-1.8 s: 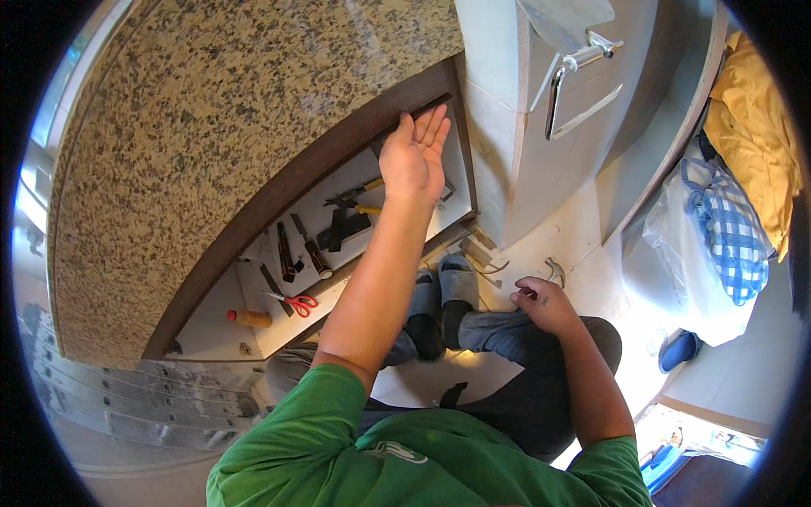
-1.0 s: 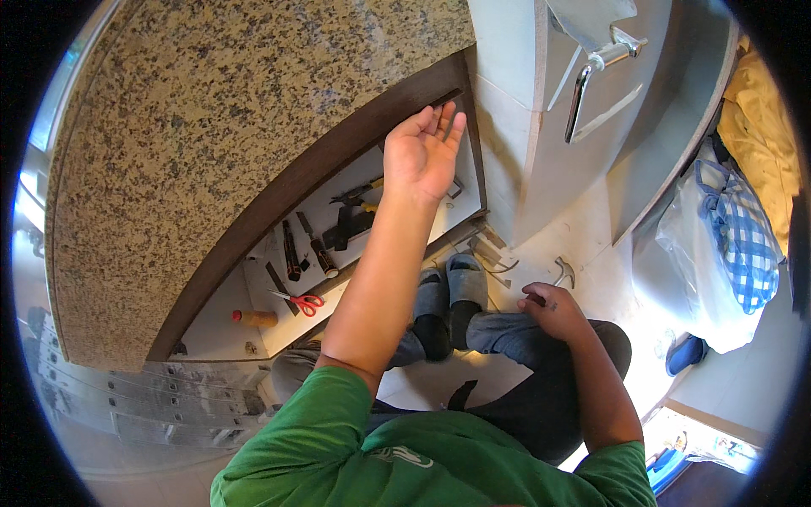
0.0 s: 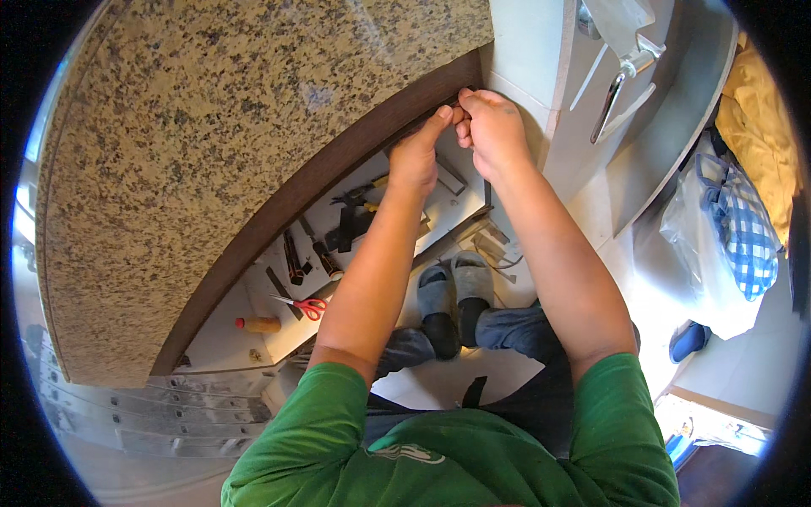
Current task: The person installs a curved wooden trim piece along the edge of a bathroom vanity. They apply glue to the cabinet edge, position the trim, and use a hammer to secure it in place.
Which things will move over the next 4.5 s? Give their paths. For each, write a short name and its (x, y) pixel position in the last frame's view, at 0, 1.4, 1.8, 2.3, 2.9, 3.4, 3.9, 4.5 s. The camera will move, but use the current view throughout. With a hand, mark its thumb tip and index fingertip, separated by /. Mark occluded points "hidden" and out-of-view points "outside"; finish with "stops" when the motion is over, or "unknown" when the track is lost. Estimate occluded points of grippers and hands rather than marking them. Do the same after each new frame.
claw hammer with teal handle: hidden (547, 287) (568, 272) (573, 268) (552, 256) (462, 188) (449, 174) (444, 173)
thin dark wooden trim strip: (342, 175) (310, 185) (336, 187) (336, 194) (322, 201) (321, 195) stops
left hand: (444, 110)/(455, 109) (434, 103)/(430, 94) (444, 121)/(441, 106) (409, 142)/(406, 121) (379, 133)/(398, 119) (360, 135)/(389, 117) stops
right hand: (463, 92)/(457, 101) (541, 255)/(546, 267) (543, 284)/(546, 287) (571, 267)/(569, 270) (536, 270)/(537, 275) (445, 193)/(442, 213) (436, 183)/(436, 200) (431, 183)/(430, 198)

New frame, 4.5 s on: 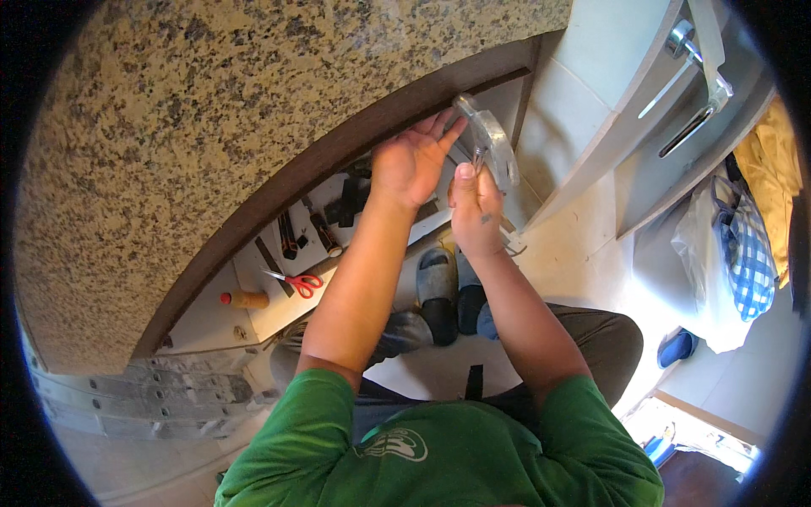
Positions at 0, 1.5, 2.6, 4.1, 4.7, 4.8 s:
claw hammer with teal handle: (479, 158) (541, 147) (542, 139) (538, 157) (513, 147) (506, 142)
thin dark wooden trim strip: (340, 162) (376, 140) (384, 136) (376, 140) (361, 146) (365, 145)
left hand: (392, 106)/(424, 92) (486, 82)/(489, 91) (488, 82)/(486, 90) (452, 76)/(491, 75) (463, 96)/(444, 72) (466, 100)/(449, 80)
right hand: (466, 167)/(459, 184) (540, 155)/(511, 170) (541, 137)/(512, 155) (537, 164)/(505, 179) (510, 153)/(485, 177) (503, 147)/(480, 174)

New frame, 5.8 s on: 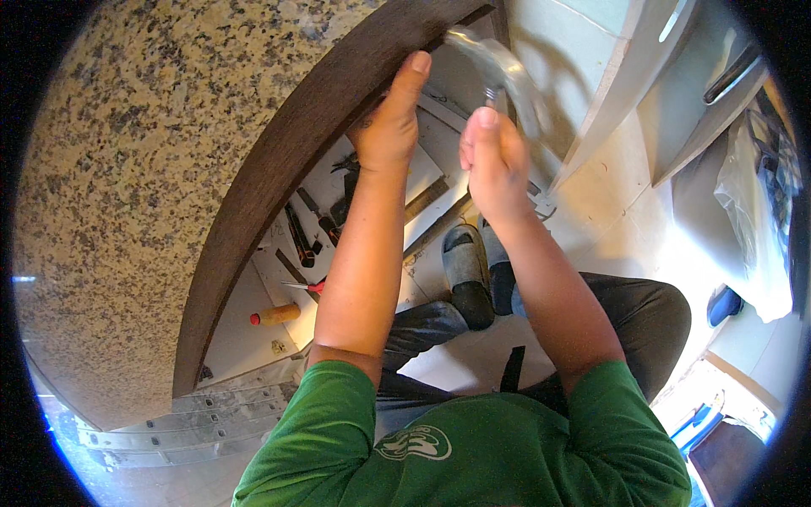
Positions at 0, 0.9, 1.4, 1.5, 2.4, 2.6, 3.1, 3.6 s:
claw hammer with teal handle: (490, 99) (506, 100) (533, 100) (531, 92) (536, 84) (532, 77) (591, 232) (560, 224)
thin dark wooden trim strip: (322, 152) (324, 151) (334, 140) (335, 138) (343, 129) (342, 129) (303, 186) (289, 208)
left hand: (423, 57)/(403, 46) (423, 57)/(402, 47) (457, 41)/(436, 22) (467, 39)/(445, 24) (468, 32)/(450, 24) (465, 33)/(449, 22) (373, 101)/(379, 74) (331, 120)/(347, 96)
right hand: (490, 111)/(474, 146) (506, 111)/(481, 141) (528, 105)/(502, 137) (528, 98)/(502, 131) (529, 85)/(502, 119) (527, 85)/(505, 121) (590, 237)/(585, 270) (564, 231)/(550, 264)

